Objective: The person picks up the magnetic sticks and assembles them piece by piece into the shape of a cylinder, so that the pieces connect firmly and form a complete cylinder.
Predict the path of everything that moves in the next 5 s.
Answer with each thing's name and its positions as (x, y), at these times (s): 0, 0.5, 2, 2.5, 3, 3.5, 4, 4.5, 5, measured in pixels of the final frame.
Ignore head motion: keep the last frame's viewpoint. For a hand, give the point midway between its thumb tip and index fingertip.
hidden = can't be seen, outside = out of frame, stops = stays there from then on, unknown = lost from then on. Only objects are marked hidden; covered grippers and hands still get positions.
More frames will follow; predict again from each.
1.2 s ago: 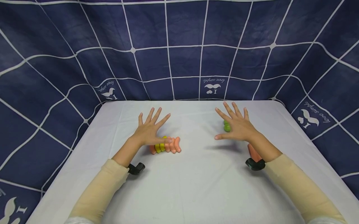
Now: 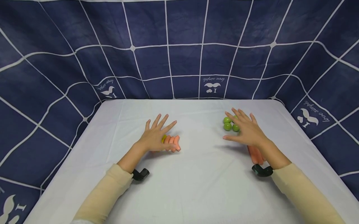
pink curved magnetic stick: (177, 143) (177, 143) (179, 141) (182, 141) (185, 142) (187, 141) (189, 141) (190, 142) (193, 141)
green magnetic ball: hidden (243, 133) (242, 133) (243, 133) (243, 134) (241, 135) (234, 138) (224, 140) (220, 140)
left hand: (173, 135) (177, 138) (175, 145) (178, 146) (183, 145) (184, 144) (186, 144) (189, 144) (190, 143)
right hand: (224, 125) (237, 125) (242, 133) (242, 134) (243, 135) (240, 136) (233, 139) (222, 141) (217, 142)

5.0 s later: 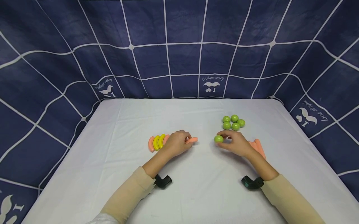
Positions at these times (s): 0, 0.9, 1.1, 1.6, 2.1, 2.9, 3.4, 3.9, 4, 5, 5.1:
pink curved magnetic stick: (192, 141) (198, 140) stops
pink curved magnetic stick: hidden (170, 142) (170, 142) (170, 142) (170, 142) (170, 142) (171, 146) (172, 146) (175, 145) (185, 143) (185, 143)
green magnetic ball: (219, 139) (211, 140) (210, 141) (210, 142) (211, 145) stops
left hand: (189, 143) (196, 143) (197, 144) (199, 141) (202, 142) (172, 136) (169, 142) (170, 143) (171, 144) (182, 146) (183, 147)
right hand: (216, 141) (207, 143) (207, 143) (208, 145) stops

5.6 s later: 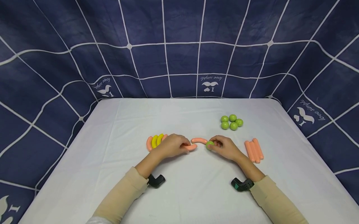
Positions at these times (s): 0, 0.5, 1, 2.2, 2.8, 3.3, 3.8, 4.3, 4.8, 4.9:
pink curved magnetic stick: (199, 140) (199, 140) (199, 140) (199, 140) (200, 139) (198, 142) (195, 150) (195, 153) (200, 154) (200, 154)
pink curved magnetic stick: (190, 147) (197, 151) (203, 154) (205, 154) (204, 155) (210, 153) (211, 147) (209, 142) (203, 138) (203, 138)
green magnetic ball: (210, 145) (210, 145) (209, 146) (210, 145) (210, 144) (206, 141) (199, 139) (199, 140) (194, 142) (193, 143)
left hand: (188, 152) (194, 156) (200, 160) (206, 157) (196, 140) (194, 143) (192, 145) (200, 139) (195, 143) (194, 144)
right hand: (207, 146) (207, 146) (208, 145) (207, 145) (207, 146) (206, 141) (201, 140) (203, 141) (197, 139) (196, 139)

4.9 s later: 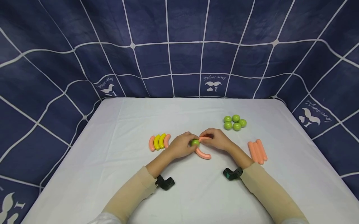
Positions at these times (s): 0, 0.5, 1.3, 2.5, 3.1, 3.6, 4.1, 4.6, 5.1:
right hand: (199, 140) (197, 141) (196, 136) (184, 131) (204, 122) (222, 119) (236, 118) (239, 123) (237, 126)

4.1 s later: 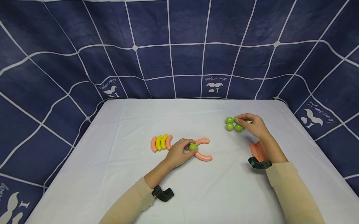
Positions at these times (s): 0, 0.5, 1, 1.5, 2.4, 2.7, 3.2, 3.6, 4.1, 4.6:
green magnetic ball: (238, 128) (238, 128) (238, 128) (238, 129) (233, 133) (228, 134) (222, 137) (216, 142) stops
right hand: (238, 119) (241, 124) (239, 127) (239, 129) (232, 134) (228, 136) (221, 140) (215, 144) (212, 145) (212, 145)

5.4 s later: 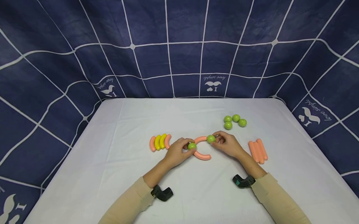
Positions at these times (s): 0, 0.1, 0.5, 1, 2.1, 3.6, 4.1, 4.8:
green magnetic ball: (242, 123) (242, 123) (242, 123) (242, 123) (242, 123) (244, 123) (235, 128) (222, 144)
right hand: (211, 141) (211, 141) (211, 141) (212, 141) (248, 118) (244, 123) (235, 129) (220, 146)

